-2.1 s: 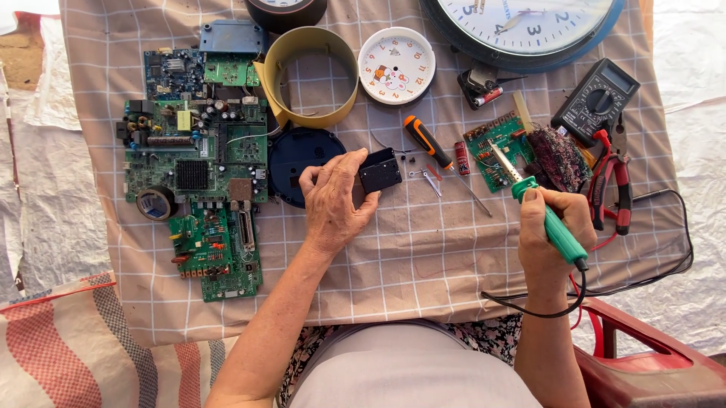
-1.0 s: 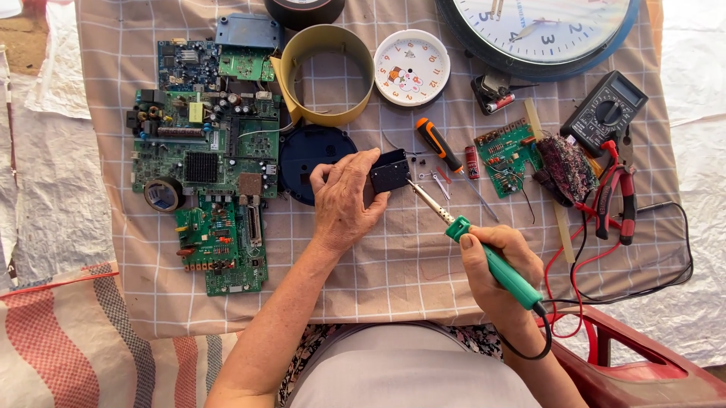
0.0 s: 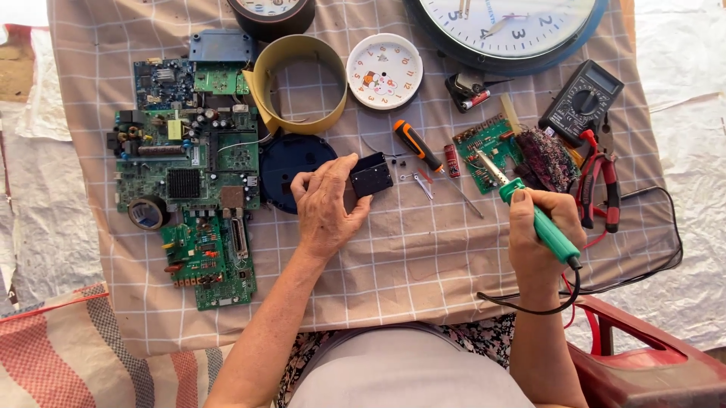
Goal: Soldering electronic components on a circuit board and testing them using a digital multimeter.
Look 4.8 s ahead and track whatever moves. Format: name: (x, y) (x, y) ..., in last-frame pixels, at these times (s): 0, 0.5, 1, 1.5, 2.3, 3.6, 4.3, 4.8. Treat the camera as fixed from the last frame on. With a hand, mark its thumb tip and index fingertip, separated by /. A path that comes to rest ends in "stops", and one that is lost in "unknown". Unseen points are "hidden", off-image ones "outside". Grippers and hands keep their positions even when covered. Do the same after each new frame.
green soldering iron: (533, 214) (528, 215) (463, 253) (440, 256) (452, 253) (536, 209) (509, 254) (447, 253)
right hand: (521, 188)/(527, 195) (520, 195)/(522, 200) (450, 247)/(455, 240) (423, 247)/(430, 242) (442, 240)/(445, 242) (527, 184)/(530, 194) (498, 235)/(505, 242) (432, 239)/(437, 240)

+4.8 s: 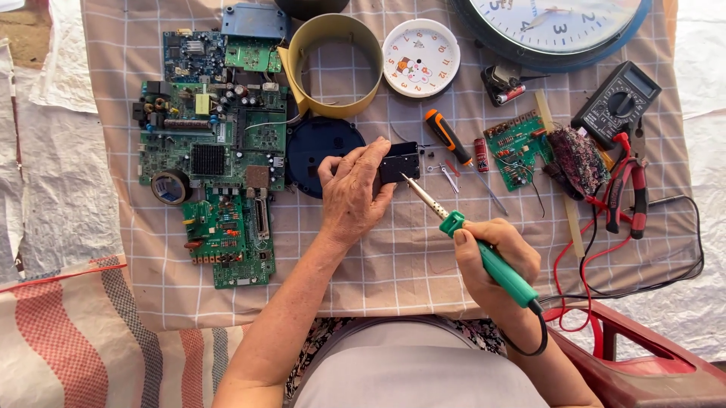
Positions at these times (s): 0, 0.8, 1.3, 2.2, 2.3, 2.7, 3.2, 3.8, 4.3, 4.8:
green soldering iron: (476, 246) (469, 246) (516, 243) (502, 191) (501, 187) (500, 176) stops
orange and black screwdriver: (459, 152) (459, 152) (459, 152) (459, 152) (459, 152) (459, 152) (473, 126) (487, 165) (469, 171) (469, 171)
right hand: (461, 231)/(466, 232) (452, 231)/(459, 232) (502, 230)/(508, 226) (513, 194)/(504, 179) (515, 191)/(501, 176) (500, 149)/(489, 141) (469, 141)/(486, 101) (486, 183)/(487, 172) (590, 182)/(589, 179) (618, 200)/(630, 197)

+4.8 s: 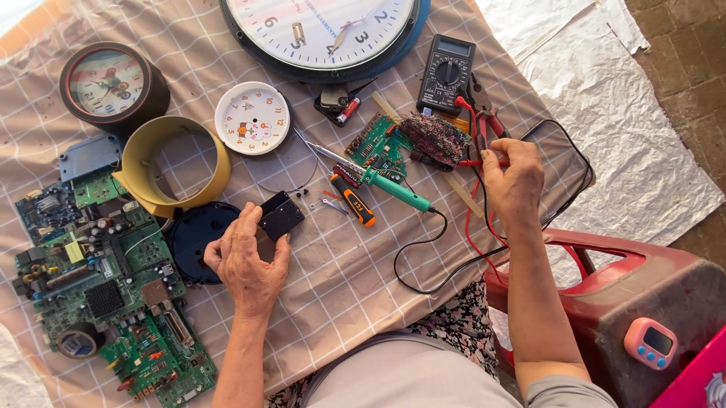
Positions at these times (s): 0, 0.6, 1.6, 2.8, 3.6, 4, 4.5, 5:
black digital multimeter: (446, 75) (446, 75) (425, 79) (432, 86) stops
left hand: (282, 234)/(259, 210) (288, 235)/(264, 212) (281, 233)/(260, 212) (284, 233)/(264, 213) (290, 235)/(266, 216) (288, 233)/(265, 217) (277, 237)/(266, 228) (390, 299)/(406, 270)
right hand: (486, 152)/(494, 146) (465, 118)/(473, 117) (425, 119)/(437, 79) (468, 87)/(467, 96) (433, 98)/(440, 88) (562, 181)/(577, 170) (503, 246)/(508, 242) (410, 367)/(402, 362)

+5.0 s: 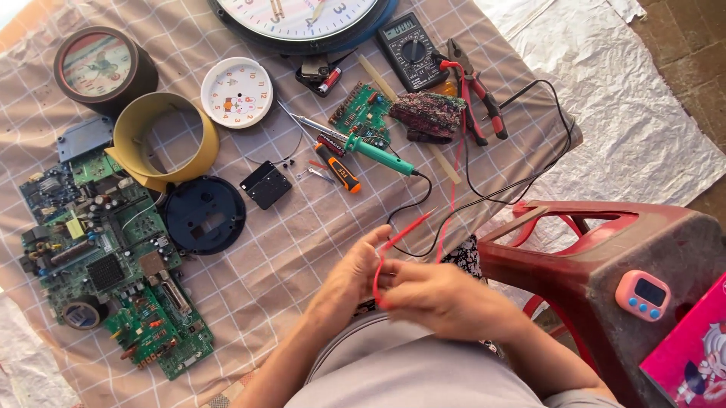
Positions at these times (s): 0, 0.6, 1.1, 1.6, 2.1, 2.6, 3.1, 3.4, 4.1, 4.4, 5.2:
red multimeter probe with lead: (404, 232) (258, 272) (263, 254) (269, 252) (261, 269) (215, 229) (224, 226) (223, 224) stops
black multimeter probe with lead: hidden hidden (532, 108) (542, 148) (314, 241) (278, 164) (291, 142) stops
left hand: (368, 252)/(389, 232) (301, 284)/(301, 279) (302, 291)/(272, 262) (262, 309)/(258, 266) (253, 333)/(262, 287) (220, 233)/(212, 224) (225, 231)/(220, 223) (224, 229)/(222, 221) stops
right hand: (387, 314)/(380, 309) (513, 100)/(510, 96) (529, 122)/(543, 107) (552, 150)/(540, 128) (314, 243)/(305, 249) (273, 165)/(267, 165) (285, 140)/(290, 134) (287, 139)/(294, 133) (284, 143)/(292, 138) stops

